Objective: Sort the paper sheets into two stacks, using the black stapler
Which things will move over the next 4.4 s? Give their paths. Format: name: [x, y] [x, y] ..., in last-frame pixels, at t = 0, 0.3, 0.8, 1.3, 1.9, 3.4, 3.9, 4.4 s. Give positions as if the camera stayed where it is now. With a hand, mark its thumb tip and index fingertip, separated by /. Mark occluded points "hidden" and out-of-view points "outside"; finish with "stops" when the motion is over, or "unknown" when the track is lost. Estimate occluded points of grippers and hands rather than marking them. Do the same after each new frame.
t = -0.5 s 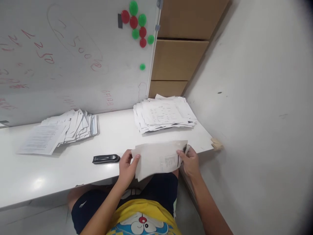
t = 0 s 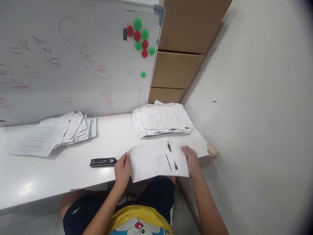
white paper sheet with gray print: [177, 161] [168, 160] [154, 159] [146, 151] [140, 167] [157, 149] [161, 118] [161, 118]
left hand: [128, 156]/[130, 153] [129, 154]/[131, 155] [136, 150]/[139, 148] [129, 157]/[128, 148] [110, 165]/[113, 155] [109, 163]/[110, 152] [106, 164]/[109, 155] [100, 163]/[105, 157]

